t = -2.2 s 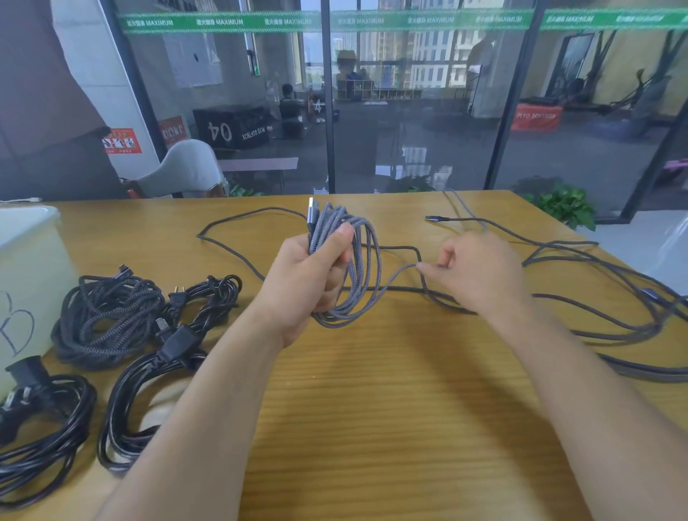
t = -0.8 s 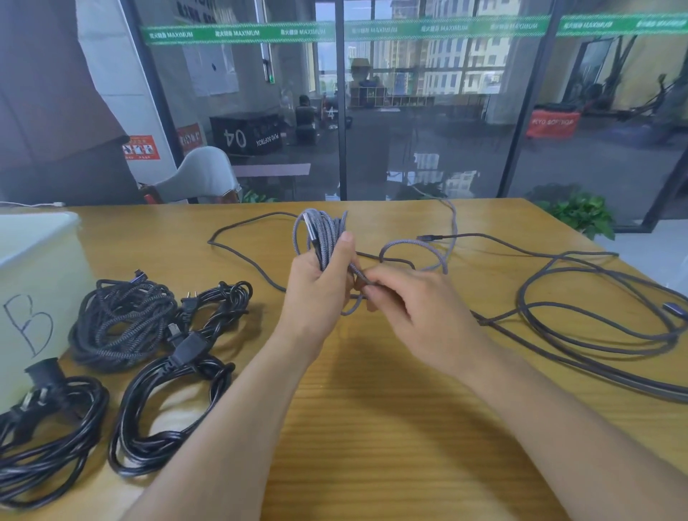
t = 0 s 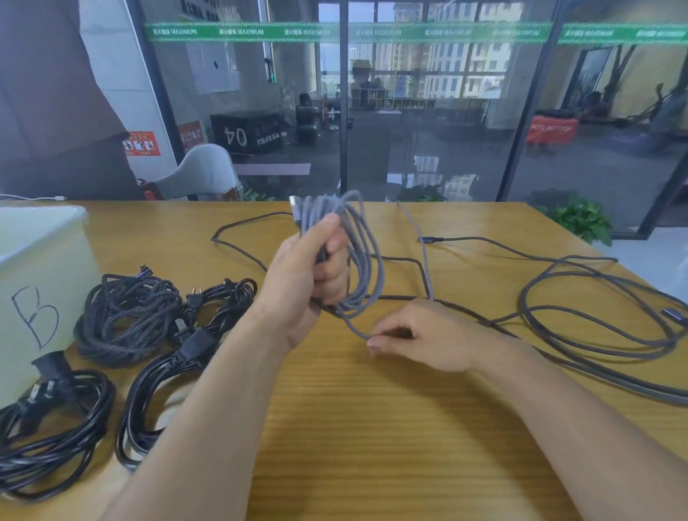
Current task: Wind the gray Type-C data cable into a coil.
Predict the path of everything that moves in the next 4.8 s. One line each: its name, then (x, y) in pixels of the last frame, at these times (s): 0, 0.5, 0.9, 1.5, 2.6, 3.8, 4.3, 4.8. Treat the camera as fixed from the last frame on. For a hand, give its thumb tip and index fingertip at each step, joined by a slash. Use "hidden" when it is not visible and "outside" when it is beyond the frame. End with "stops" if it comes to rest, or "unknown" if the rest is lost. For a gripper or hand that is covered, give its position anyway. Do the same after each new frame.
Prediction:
gray braided Type-C cable: (346, 256) (376, 286) (383, 269) (355, 254) (377, 273) (338, 249) (366, 266) (364, 265)
left hand: (335, 221)/(329, 255) (384, 269)/(354, 297) (398, 289)/(375, 316) (393, 251)/(363, 292) (380, 247)/(365, 284) (353, 237)/(358, 283) (365, 234)/(368, 273) (361, 234)/(351, 273)
right hand: (366, 342)/(373, 355) (439, 264)/(460, 263) (421, 244)/(410, 251) (385, 275)/(369, 255) (406, 311)/(428, 325) (377, 282)/(371, 267) (362, 333)/(364, 350) (391, 268)/(394, 293)

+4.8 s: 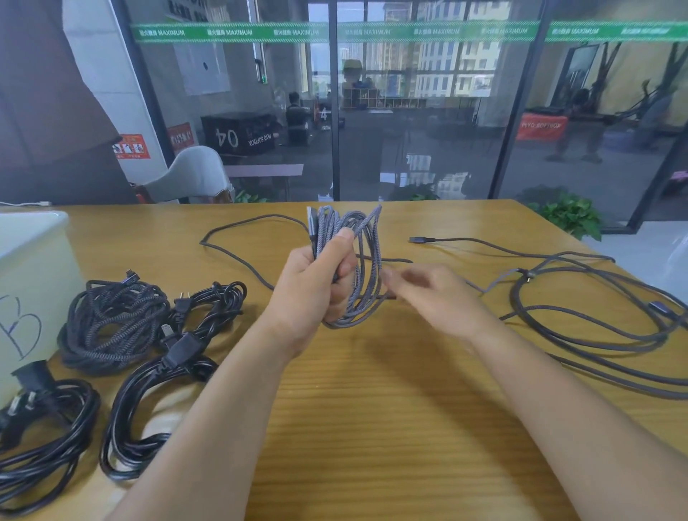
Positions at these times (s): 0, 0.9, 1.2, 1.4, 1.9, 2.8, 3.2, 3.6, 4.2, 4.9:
gray braided Type-C cable: (353, 265) (408, 302) (413, 308) (408, 308) (391, 307) (378, 290) (385, 294) (390, 303) (382, 301) (345, 285)
left hand: (348, 235)/(338, 274) (423, 288)/(377, 318) (420, 281)/(376, 319) (418, 280)/(380, 323) (408, 264)/(395, 255) (357, 236)/(364, 234) (362, 235)/(372, 241) (371, 243)/(379, 243) (373, 244)/(375, 244) (323, 233)/(323, 238)
right hand: (380, 268)/(384, 293) (440, 219)/(410, 240) (406, 228)/(388, 253) (401, 239)/(383, 257) (402, 232)/(397, 257) (418, 263)/(401, 266) (428, 264)/(412, 273) (418, 251)/(394, 257) (377, 278)/(400, 244) (486, 227)/(472, 228)

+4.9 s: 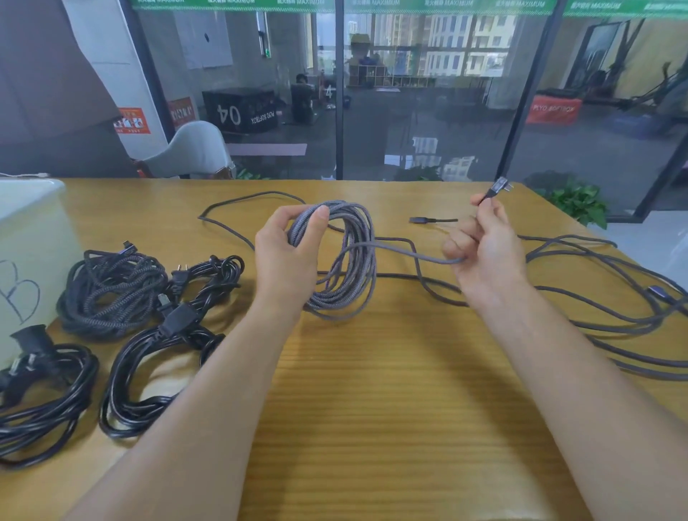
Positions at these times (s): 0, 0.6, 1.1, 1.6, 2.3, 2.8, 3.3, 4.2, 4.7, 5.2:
gray braided Type-C cable: (342, 260) (350, 247) (378, 275) (376, 285) (371, 277) (366, 279) (357, 277) (354, 277) (354, 276) (349, 268)
left hand: (321, 205)/(321, 211) (317, 195)/(328, 205) (355, 213)/(365, 223) (365, 225)/(370, 233) (356, 223)/(359, 232) (351, 226)/(355, 236) (336, 224)/(343, 233) (338, 228)/(341, 236) (334, 227)/(338, 235) (321, 214)/(328, 230)
right hand: (487, 204)/(472, 205) (489, 205)/(473, 203) (394, 268)/(373, 259) (372, 285)/(382, 222) (381, 235)/(387, 212) (378, 245)/(379, 239) (452, 204)/(444, 203) (375, 288)/(384, 282) (415, 228)/(399, 241) (506, 199)/(487, 212)

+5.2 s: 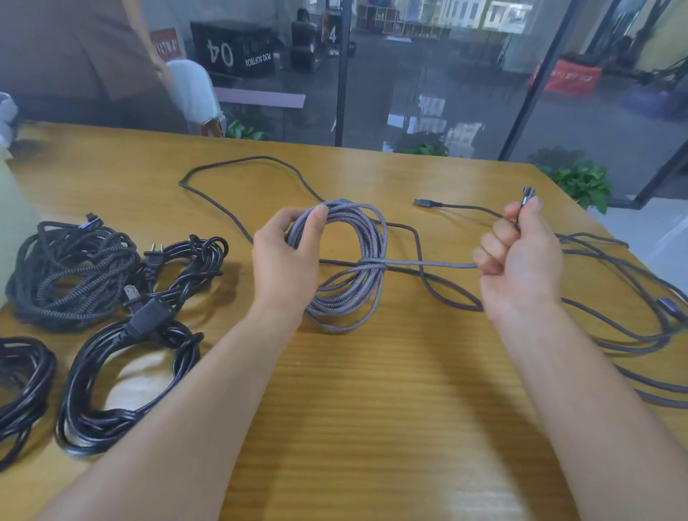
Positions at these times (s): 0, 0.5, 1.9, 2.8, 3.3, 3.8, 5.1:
gray braided Type-C cable: (346, 265) (373, 277) (355, 273) (363, 276) (370, 278) (370, 284) (384, 288)
left hand: (319, 201)/(325, 220) (347, 211)/(353, 233) (326, 210)/(329, 234) (337, 214)/(339, 235) (347, 217)/(348, 238) (354, 223)/(356, 238) (369, 230)/(386, 261)
right hand: (532, 201)/(509, 215) (435, 240)/(419, 230) (402, 234)/(402, 234) (417, 237)/(409, 254) (433, 238)/(442, 227) (385, 278)/(373, 266) (408, 228)/(394, 224)

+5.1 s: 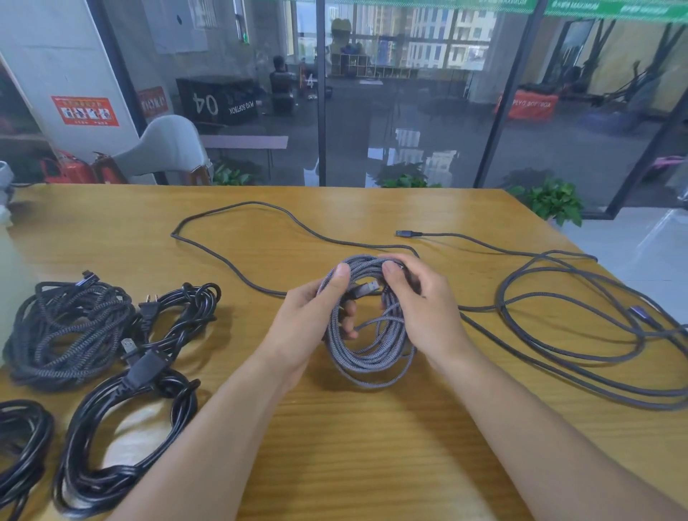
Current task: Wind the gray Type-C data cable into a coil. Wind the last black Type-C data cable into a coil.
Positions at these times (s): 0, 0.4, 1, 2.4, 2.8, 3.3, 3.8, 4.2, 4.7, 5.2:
gray braided Type-C cable: (369, 321) (370, 321) (358, 343) (283, 317) (258, 272) stops
long black Type-C cable: (554, 305) (554, 305) (554, 305) (554, 305) (554, 305) (554, 305) (554, 305) (561, 315) (516, 299) (473, 293)
left hand: (351, 268)/(370, 295) (366, 300)/(364, 269) (354, 309)/(334, 287) (334, 326)/(300, 271) (305, 281)/(284, 242) (378, 299)/(355, 258) (488, 355)/(479, 313) (505, 329)/(483, 302) (520, 306)/(517, 282) (452, 296)/(457, 276)
right hand: (388, 262)/(375, 259) (379, 265)/(374, 260) (371, 286)/(362, 287) (432, 308)/(435, 286) (431, 308)/(436, 285) (438, 309)/(450, 287) (551, 317)/(544, 276) (632, 347)/(631, 330) (533, 328)/(544, 294) (596, 336)/(606, 318)

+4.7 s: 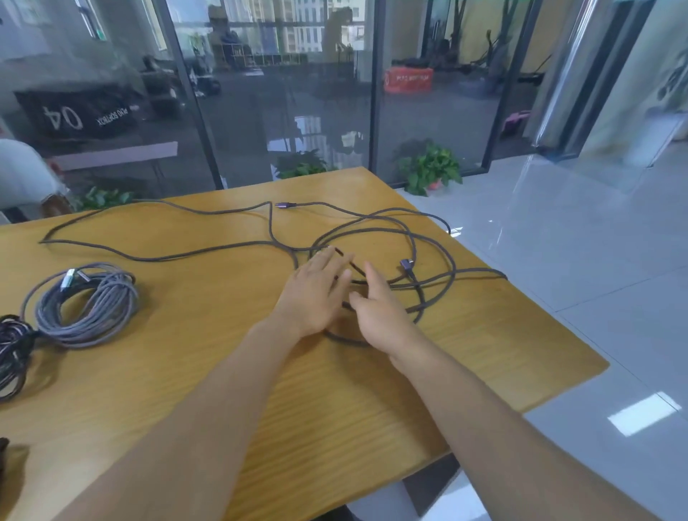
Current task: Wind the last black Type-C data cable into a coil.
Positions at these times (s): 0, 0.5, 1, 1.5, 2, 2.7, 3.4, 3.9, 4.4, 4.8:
long black Type-C cable: (374, 263) (342, 267) (319, 260) (297, 255) (297, 252) (309, 250) (334, 233) (334, 223) (333, 241) (332, 244)
left hand: (346, 272)/(348, 251) (294, 278)/(301, 257) (348, 314)/(335, 286) (259, 316)/(268, 309) (251, 326)/(256, 320) (243, 326)/(227, 269) (225, 306)/(230, 303) (228, 299)/(220, 278) (196, 291)/(187, 274) (241, 306)/(249, 296)
right hand: (353, 289)/(364, 257) (408, 282)/(423, 264) (369, 307)/(366, 284) (371, 262)/(369, 265) (293, 302)/(290, 290) (309, 281)/(302, 278) (330, 267)/(325, 269) (303, 221)/(294, 218) (284, 268)/(274, 280) (277, 285)/(267, 299)

